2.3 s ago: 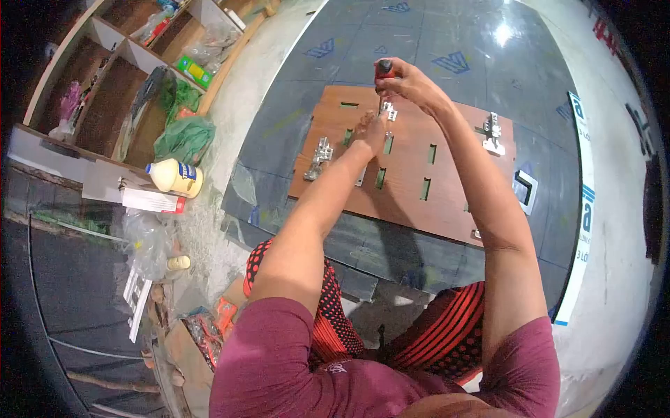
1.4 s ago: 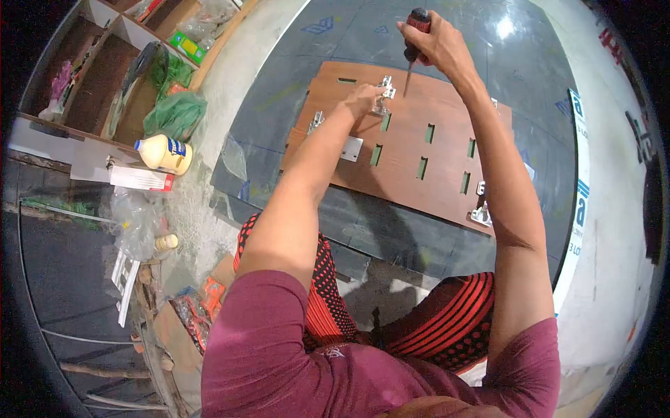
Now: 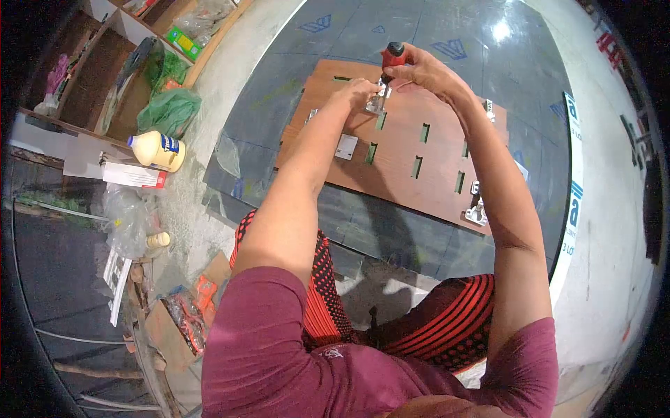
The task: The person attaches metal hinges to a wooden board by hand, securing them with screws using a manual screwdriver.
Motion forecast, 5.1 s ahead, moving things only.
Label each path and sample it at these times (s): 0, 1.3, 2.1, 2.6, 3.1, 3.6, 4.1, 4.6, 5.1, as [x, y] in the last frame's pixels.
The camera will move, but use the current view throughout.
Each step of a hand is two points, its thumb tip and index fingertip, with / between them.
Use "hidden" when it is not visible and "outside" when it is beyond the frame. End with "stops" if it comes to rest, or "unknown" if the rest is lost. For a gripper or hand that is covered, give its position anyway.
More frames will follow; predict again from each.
red and black screwdriver: [390, 62] [377, 72] [382, 67] [389, 65] [384, 68] [385, 69] [401, 57] [337, 92] [324, 93]
left hand: [376, 97]/[380, 97] [380, 99]/[378, 92] [379, 96]/[378, 96] [378, 94]/[379, 94] [383, 85]/[385, 85] [381, 84]/[384, 86] [374, 93]/[379, 90] [292, 123]/[281, 123] [312, 126]/[305, 125]
right hand: [382, 66]/[389, 56] [369, 82]/[372, 67] [377, 78]/[385, 64] [382, 75]/[393, 62] [375, 75]/[385, 62] [363, 81]/[375, 75] [385, 51]/[398, 55] [317, 100]/[332, 96] [306, 105]/[322, 96]

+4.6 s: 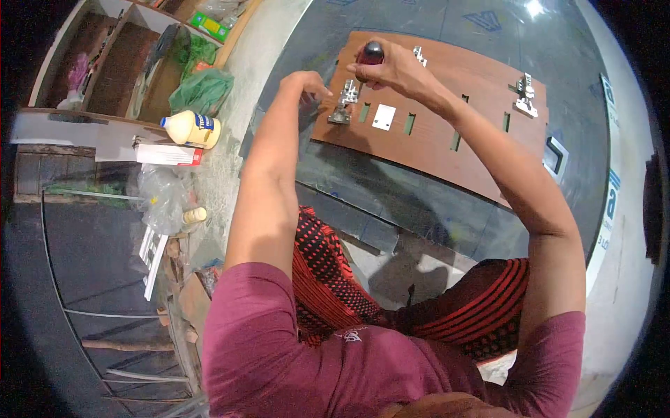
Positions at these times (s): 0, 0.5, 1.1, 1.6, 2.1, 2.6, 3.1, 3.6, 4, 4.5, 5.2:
red and black screwdriver: [370, 57] [357, 61] [363, 56] [364, 55] [360, 61] [354, 65] [359, 64] [358, 76] [354, 71] [354, 70] [347, 68]
left hand: [327, 94]/[316, 95] [348, 96]/[341, 96] stops
right hand: [349, 66]/[364, 63] [338, 73]/[355, 63] [351, 62]/[363, 48] [359, 45]/[369, 41] [360, 51]/[368, 47] [348, 64]/[354, 55] [349, 70]/[356, 58] [348, 79]/[352, 67] [341, 76]/[348, 69] [341, 73]/[350, 65] [339, 81]/[341, 68]

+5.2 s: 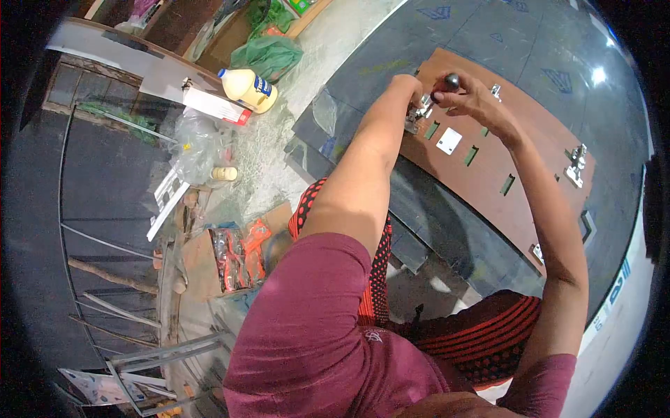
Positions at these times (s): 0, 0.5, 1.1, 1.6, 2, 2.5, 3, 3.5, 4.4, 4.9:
red and black screwdriver: [445, 87] [448, 85] [455, 84] [460, 74] [452, 82] [460, 80] [463, 78] [466, 77] [436, 81] [429, 81]
left hand: [422, 111]/[410, 105] [420, 109]/[410, 105] [422, 98]/[417, 99] [418, 109]/[418, 103] [420, 110]/[416, 106] [421, 104]/[417, 102] [422, 102]/[421, 102] [422, 104]/[419, 102] [426, 87]/[424, 94] [431, 84]/[428, 91]
right hand: [437, 97]/[437, 84] [434, 89]/[443, 81] [443, 83]/[453, 82] [452, 75]/[458, 68] [441, 84]/[449, 78] [447, 78]/[454, 77] [453, 79]/[459, 74] [460, 74]/[467, 71] [431, 87]/[433, 73] [425, 90]/[422, 73]

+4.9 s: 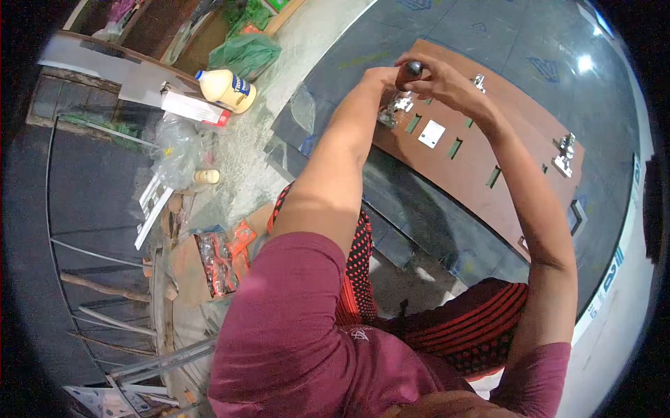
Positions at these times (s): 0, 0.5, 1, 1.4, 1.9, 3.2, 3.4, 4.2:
red and black screwdriver: [408, 74] [412, 84] [400, 81] [398, 80] [408, 79] [418, 73] [418, 73] [431, 77]
left hand: [412, 76]/[409, 84] [407, 94]/[402, 93] [409, 80]/[404, 85] [404, 71]/[406, 78] [418, 76]/[407, 84] [406, 94]/[406, 94] [403, 95]/[400, 94] [404, 97]/[406, 94]
right hand: [403, 84]/[400, 66] [413, 85]/[411, 76] [403, 81]/[399, 69] [398, 87]/[394, 70] [403, 88]/[405, 73] [416, 70]/[422, 56] [416, 74]/[414, 55] [427, 76]/[427, 68]

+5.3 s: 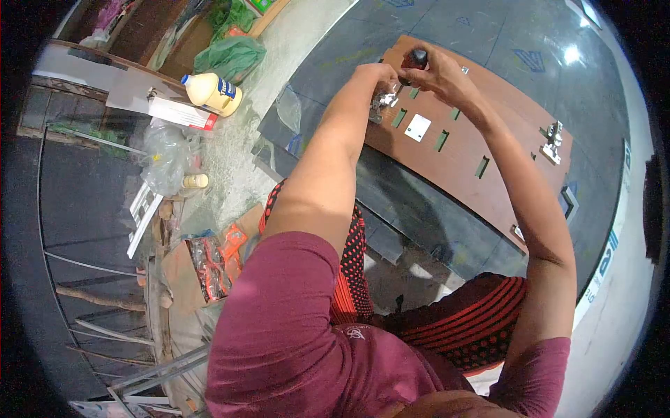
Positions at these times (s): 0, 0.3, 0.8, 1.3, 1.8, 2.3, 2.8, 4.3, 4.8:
red and black screwdriver: [412, 65] [410, 63] [415, 66] [419, 63] [421, 64] [413, 64] [420, 62] [419, 75] [409, 78]
right hand: [402, 69]/[408, 58] [406, 70]/[411, 52] [402, 77]/[408, 67] [408, 72]/[415, 60] [408, 73]/[412, 64] [409, 72]/[409, 63] [413, 70]/[419, 54] [407, 83]/[411, 72] [406, 85]/[399, 75]

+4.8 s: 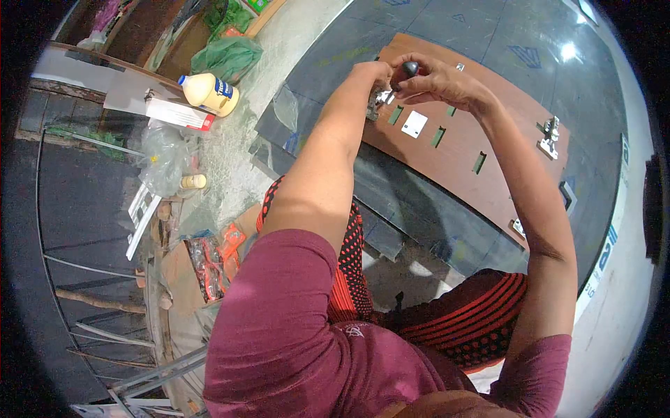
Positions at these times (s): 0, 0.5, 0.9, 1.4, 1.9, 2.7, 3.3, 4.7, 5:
red and black screwdriver: [404, 74] [415, 65] [416, 73] [414, 63] [393, 75] [488, 47] [484, 61] [490, 47] [481, 54]
left hand: [388, 88]/[386, 89] [388, 89]/[388, 87] [389, 83]/[386, 81] [387, 91]/[385, 87] [389, 88]/[386, 88] [415, 76]/[408, 74] [449, 86]/[455, 80] stops
right hand: [401, 80]/[394, 71] [397, 69]/[408, 65] [400, 79]/[403, 74] [404, 61]/[411, 62] [385, 83]/[388, 70] [484, 30]/[488, 39] [470, 55]/[479, 54] [479, 44]/[493, 39] [469, 51]/[486, 39]

